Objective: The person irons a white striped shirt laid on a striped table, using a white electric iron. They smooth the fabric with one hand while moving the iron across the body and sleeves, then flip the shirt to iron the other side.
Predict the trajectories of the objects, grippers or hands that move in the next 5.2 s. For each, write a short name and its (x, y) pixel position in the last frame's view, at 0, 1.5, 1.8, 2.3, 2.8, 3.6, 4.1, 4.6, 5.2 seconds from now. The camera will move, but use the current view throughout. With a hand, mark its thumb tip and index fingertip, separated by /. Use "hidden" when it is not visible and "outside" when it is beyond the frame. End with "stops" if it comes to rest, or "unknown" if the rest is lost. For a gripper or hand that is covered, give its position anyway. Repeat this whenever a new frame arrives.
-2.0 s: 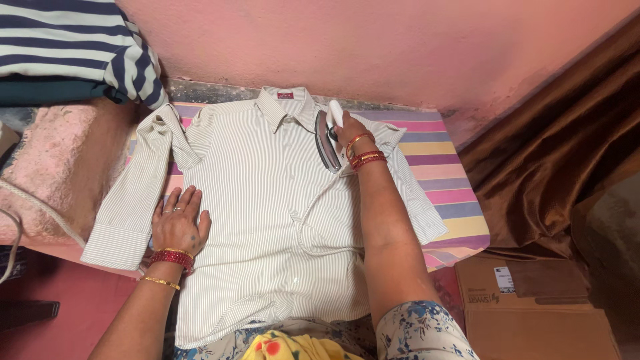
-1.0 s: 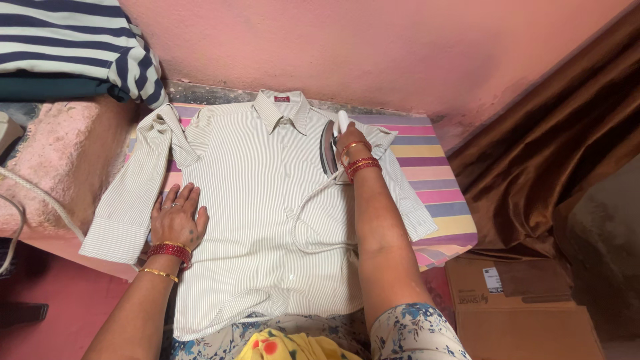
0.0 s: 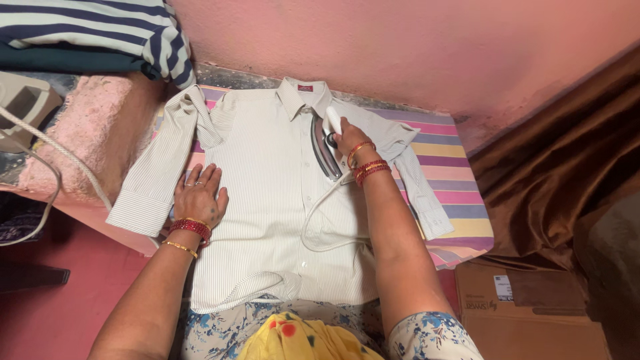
white electric iron: (326, 143) (332, 130) (324, 127) (341, 147) (333, 156) (337, 163) (338, 191) (322, 185) (350, 193)
right hand: (335, 136)/(342, 124) (348, 125)/(341, 106) (340, 123)/(335, 103) (359, 141)/(353, 123) (349, 151)/(342, 131) (354, 159)/(348, 139) (358, 187)/(347, 166) (340, 181)/(330, 160) (367, 194)/(370, 173)

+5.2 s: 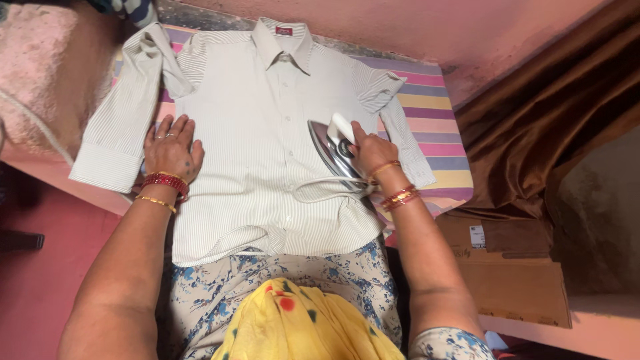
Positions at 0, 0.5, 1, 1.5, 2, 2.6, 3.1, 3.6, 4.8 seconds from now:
white electric iron: (335, 148) (353, 127) (360, 150) (352, 149) (341, 172) (304, 176) (343, 185) (332, 162) (249, 146)
right hand: (352, 148)/(356, 126) (361, 119)/(376, 109) (367, 145)/(385, 131) (364, 151)/(368, 131) (358, 176)/(344, 151) (325, 179)/(306, 154) (359, 185)/(346, 156) (346, 164)/(336, 136) (253, 131)/(249, 124)

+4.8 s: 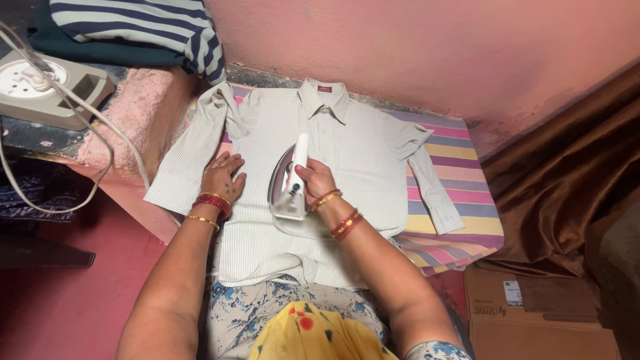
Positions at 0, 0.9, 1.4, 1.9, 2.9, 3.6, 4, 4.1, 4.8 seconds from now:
white electric iron: (291, 180) (297, 171) (307, 148) (306, 137) (280, 131) (271, 119) (267, 138) (262, 145) (278, 173)
left hand: (242, 175)/(241, 162) (297, 176)/(284, 147) (301, 152)/(298, 126) (301, 138)/(296, 113) (279, 128)/(267, 108) (274, 115)/(259, 94) (264, 135)/(250, 111) (259, 143)/(246, 117) (275, 173)/(262, 145)
right hand: (296, 167)/(293, 161) (376, 288)/(367, 275) (365, 299)/(354, 289) (361, 299)/(351, 288) (358, 298)/(348, 289) (360, 301)/(350, 293) (358, 298)/(350, 288) (358, 299)/(349, 289) (358, 308)/(351, 297)

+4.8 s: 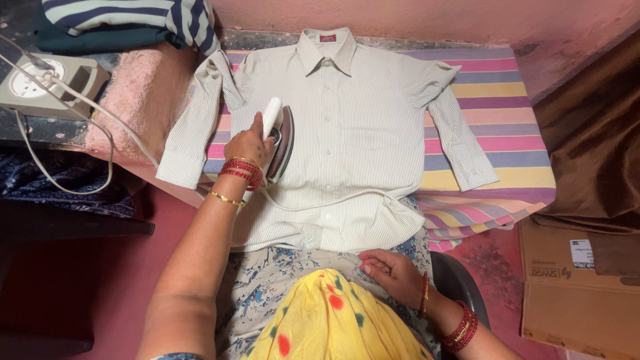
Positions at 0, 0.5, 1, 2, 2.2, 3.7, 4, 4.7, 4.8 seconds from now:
white electric iron: (276, 140) (297, 143) (311, 125) (305, 148) (283, 148) (277, 141) (375, 111) outside (621, 142)
left hand: (272, 141)/(256, 113) (295, 146)/(276, 118) (312, 128)/(293, 103) (306, 152)/(285, 126) (284, 150)/(262, 124) (253, 137)/(250, 133) (257, 147)/(254, 143) (326, 199)/(329, 180) (355, 237)/(366, 205)
right hand: (366, 268)/(361, 258) (365, 271)/(360, 259) (367, 269)/(362, 257) (366, 269)/(361, 257) (366, 270)/(360, 258) (306, 145)/(308, 134) (421, 152)/(423, 122) (606, 195)/(639, 181) (573, 180)/(601, 166)

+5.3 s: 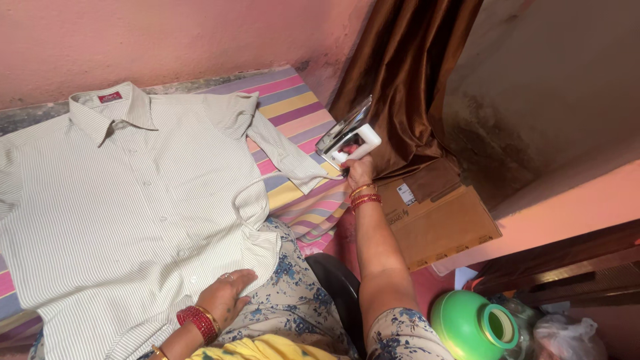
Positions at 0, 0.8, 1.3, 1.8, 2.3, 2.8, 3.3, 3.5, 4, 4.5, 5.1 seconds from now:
white striped shirt: (135, 208) (136, 213) (146, 210) (114, 208) (134, 216) (118, 208) (123, 209) (118, 204) (117, 211) (123, 219) (120, 213)
white iron power cord: (270, 180) (225, 183) (191, 232) (226, 254) (232, 219) (284, 219) (264, 212) (290, 209) (297, 231) (308, 254) (261, 273)
left hand: (246, 299)/(257, 274) (236, 292)/(245, 282) (203, 273)/(211, 264) (161, 257)/(162, 244) (190, 304)/(199, 303) (134, 289)/(141, 288) (164, 314)/(171, 310) (164, 307)/(178, 295) (235, 295)/(263, 261) (270, 294)/(293, 282) (112, 241)/(127, 231)
right hand: (343, 162)/(349, 147) (316, 166)/(327, 153) (284, 179)/(277, 180) (338, 253)/(326, 232) (272, 197)/(282, 209) (356, 256)/(344, 241) (314, 225)/(306, 220) (342, 235)/(337, 233) (331, 243)/(326, 231) (286, 186)/(298, 172) (179, 197)/(163, 176)

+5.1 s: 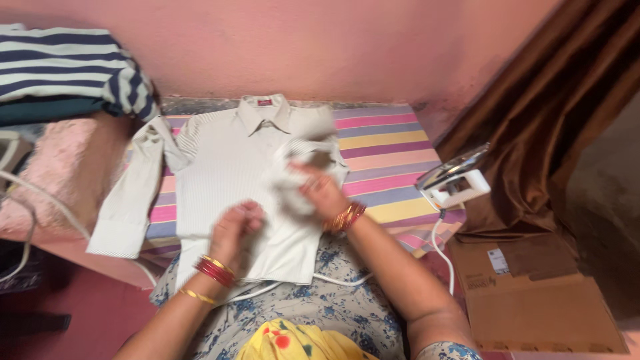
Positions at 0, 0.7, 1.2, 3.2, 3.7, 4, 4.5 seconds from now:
white striped shirt: (250, 190) (224, 214) (217, 238) (257, 148) (265, 151) (280, 135) (282, 144)
left hand: (243, 211)/(252, 206) (251, 239)/(261, 220) (288, 295)/(290, 296) unknown
right hand: (302, 191)/(294, 171) (263, 256)/(249, 249) (249, 247)/(245, 241) outside outside (428, 29)/outside (355, 76)/(348, 56)

